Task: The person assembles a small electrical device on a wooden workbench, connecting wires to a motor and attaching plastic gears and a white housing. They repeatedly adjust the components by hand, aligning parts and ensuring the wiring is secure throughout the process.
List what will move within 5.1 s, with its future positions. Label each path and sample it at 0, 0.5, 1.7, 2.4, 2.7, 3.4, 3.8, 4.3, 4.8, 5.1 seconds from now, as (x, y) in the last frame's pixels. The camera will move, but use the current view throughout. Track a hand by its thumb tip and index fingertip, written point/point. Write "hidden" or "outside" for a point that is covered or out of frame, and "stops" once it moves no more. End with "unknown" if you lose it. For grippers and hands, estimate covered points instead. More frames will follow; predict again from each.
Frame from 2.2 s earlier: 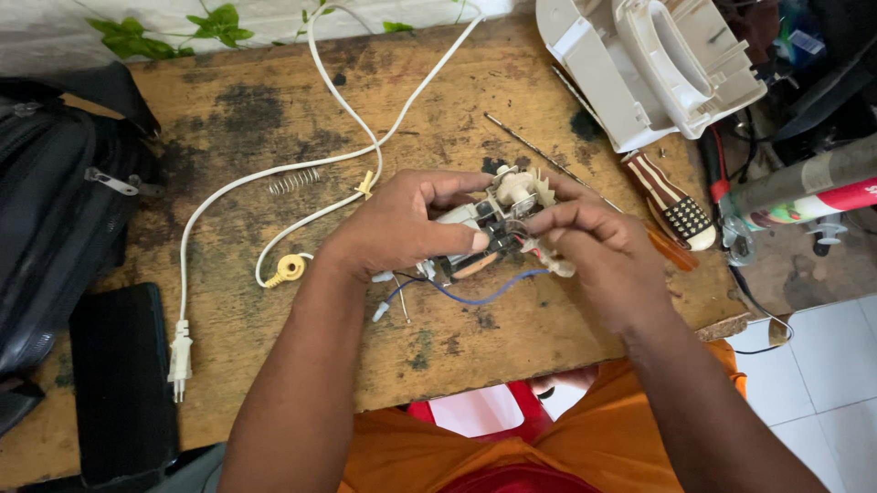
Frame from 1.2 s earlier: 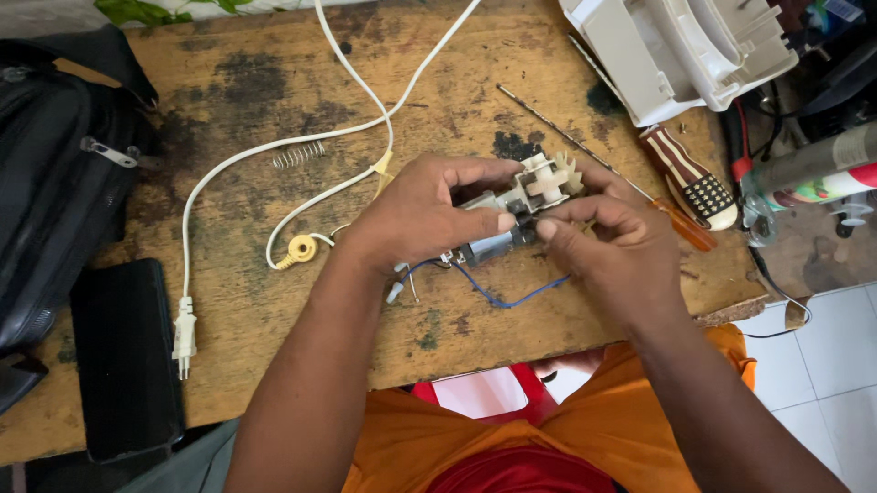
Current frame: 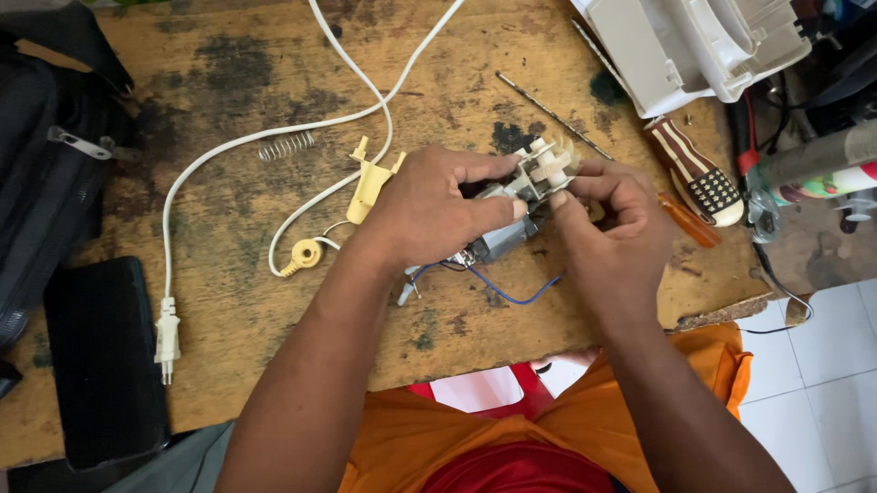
electric motor assembly with plastic gears and wires: (510, 208) (510, 200) (519, 204) (523, 207) (523, 205) (522, 195) (516, 195) (508, 205) (506, 204) (498, 202)
left hand: (516, 210)/(515, 163) (514, 196)/(505, 155) (517, 228)/(541, 173) (506, 234)/(543, 188) (508, 234)/(540, 184) (509, 235)/(536, 162) (509, 228)/(531, 163) (511, 214)/(519, 135) (502, 203)/(517, 147) (491, 190)/(514, 147)
right hand: (562, 191)/(570, 191) (554, 178)/(564, 176) (587, 171)/(572, 154) (580, 193)/(560, 180) (577, 188)/(560, 178) (590, 202)/(584, 177) (598, 175)/(592, 142) (552, 200)/(568, 193) (577, 184)/(572, 184) (573, 184)/(566, 141)

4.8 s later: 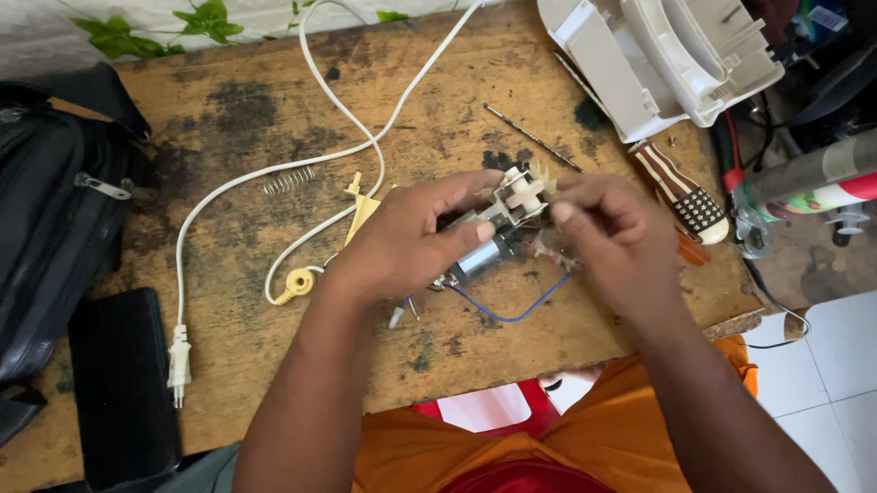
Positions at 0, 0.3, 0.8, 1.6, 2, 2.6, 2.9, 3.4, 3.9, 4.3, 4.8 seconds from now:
electric motor assembly with plastic gears and wires: (493, 230) (486, 228) (492, 227) (488, 227) (487, 225) (467, 214) (488, 212) (508, 200) (504, 196) (476, 215) (483, 212)
left hand: (488, 230)/(501, 176) (476, 218)/(499, 176) (472, 219)/(490, 171) (475, 211)/(493, 172) (472, 209)/(493, 173) (445, 211)/(456, 191) (526, 262)/(511, 191) (521, 228)/(506, 194) (502, 174)/(479, 157) (493, 159)/(479, 153) (487, 204)/(453, 119)
right hand: (560, 209)/(555, 209) (558, 208)/(548, 168) (562, 214)/(559, 172) (554, 202)/(541, 169) (553, 194)/(542, 163) (544, 182)/(530, 167) (537, 182)/(532, 172) (579, 172)/(554, 188) (548, 209)/(537, 172) (535, 208)/(535, 192) (531, 202)/(531, 187)

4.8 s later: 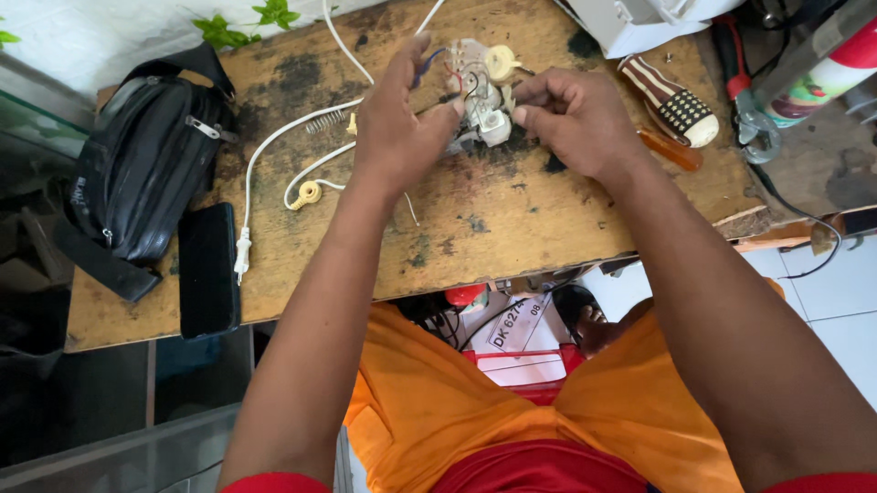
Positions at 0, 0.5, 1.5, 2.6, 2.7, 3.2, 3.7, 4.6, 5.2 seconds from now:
electric motor assembly with plastic gears and wires: (466, 120) (450, 126) (449, 143) (447, 128) (446, 128) (437, 130) (431, 136) (434, 139) (445, 135)
left hand: (459, 103)/(427, 34) (427, 160)/(395, 76) (406, 189)/(400, 129) (397, 162)/(392, 125) (396, 165)/(391, 124) (389, 165)/(388, 126) (388, 164)/(391, 126) (388, 172)/(391, 134) (395, 169)/(388, 140)
right hand: (514, 115)/(514, 102) (515, 113)/(518, 100) (516, 129)/(512, 109) (516, 113)/(500, 85) (513, 118)/(501, 87) (495, 114)/(491, 95) (459, 143)/(450, 129) (474, 143)/(472, 124) (469, 165)/(477, 141)

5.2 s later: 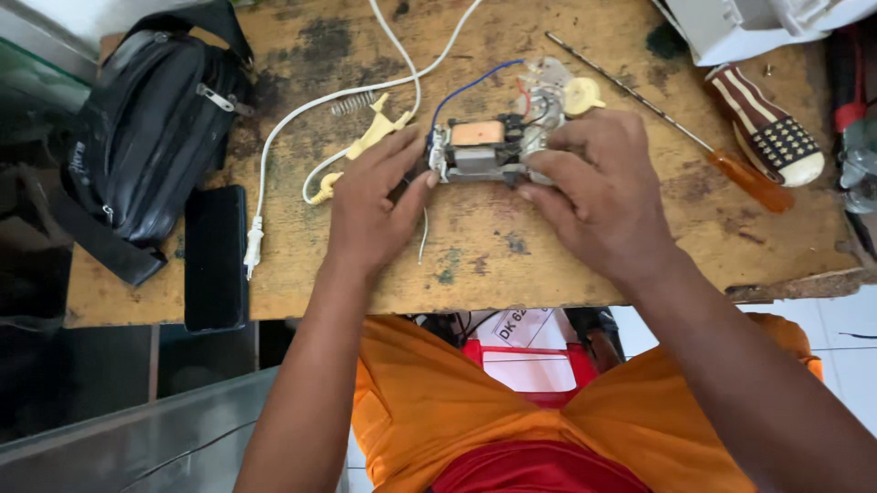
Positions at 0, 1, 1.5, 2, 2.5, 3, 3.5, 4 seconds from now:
left hand: (430, 175)/(424, 140) (437, 179)/(426, 143) (433, 158)/(441, 146) (428, 166)/(443, 154) (443, 165)/(443, 157) (423, 168)/(436, 157) (420, 172)/(416, 136) (427, 174)/(417, 123)
right hand: (519, 185)/(534, 161) (529, 189)/(535, 165) (537, 170)/(546, 153) (564, 134)/(573, 83) (542, 139)/(555, 94) (608, 106)/(609, 80) (594, 118)/(602, 79) (578, 134)/(598, 69)

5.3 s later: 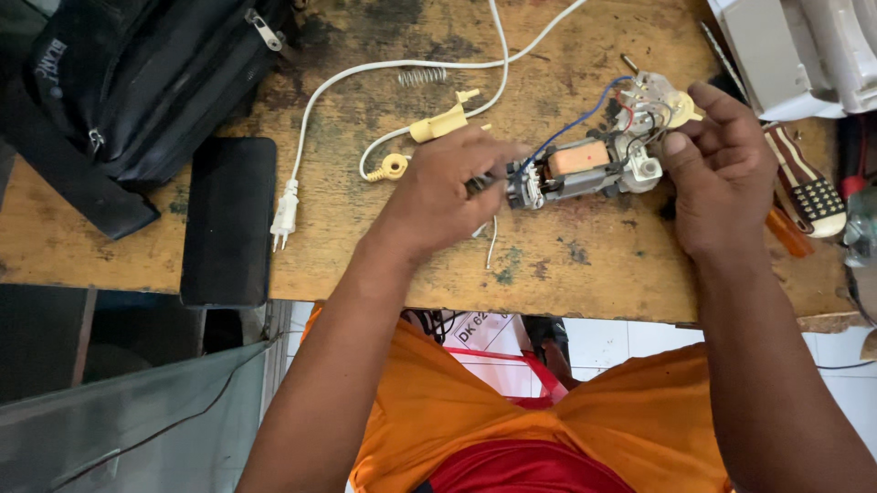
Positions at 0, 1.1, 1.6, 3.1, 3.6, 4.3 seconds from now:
left hand: (500, 186)/(529, 150) (494, 200)/(490, 191) (478, 154)/(508, 156) (529, 163)/(529, 161) (518, 160)/(515, 168) (484, 168)/(479, 185)

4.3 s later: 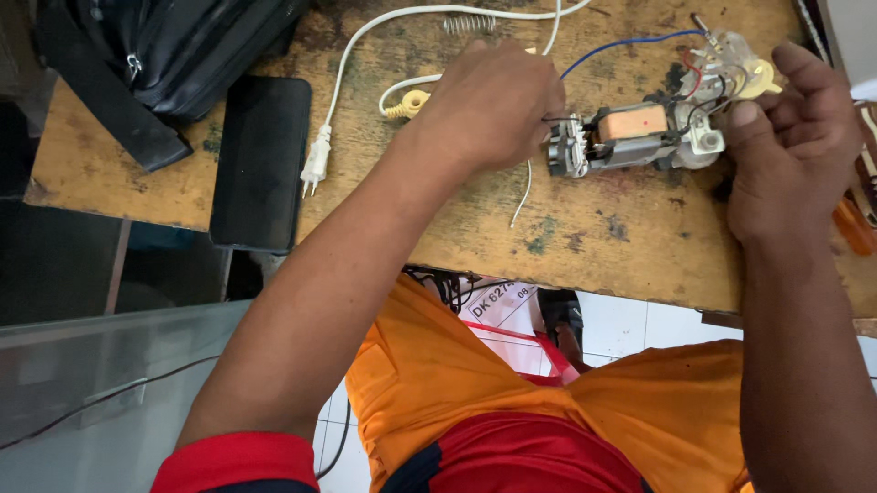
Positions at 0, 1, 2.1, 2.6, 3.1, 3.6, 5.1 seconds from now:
electric motor assembly with plastic gears and wires: (641, 133) (643, 142) (668, 138) (656, 131) (655, 130) (654, 130) (667, 128)
left hand: (526, 126)/(520, 143) (594, 158)/(584, 121) (603, 161)/(602, 154) (601, 149)/(598, 138) (604, 146)/(599, 143) (603, 149)/(597, 142) (603, 147)/(595, 156)
right hand: (739, 103)/(783, 54) (733, 108)/(769, 67) (735, 143)/(739, 132) (709, 144)/(696, 136) (686, 144)/(683, 137) (686, 130)/(696, 134) (680, 181)/(716, 128)

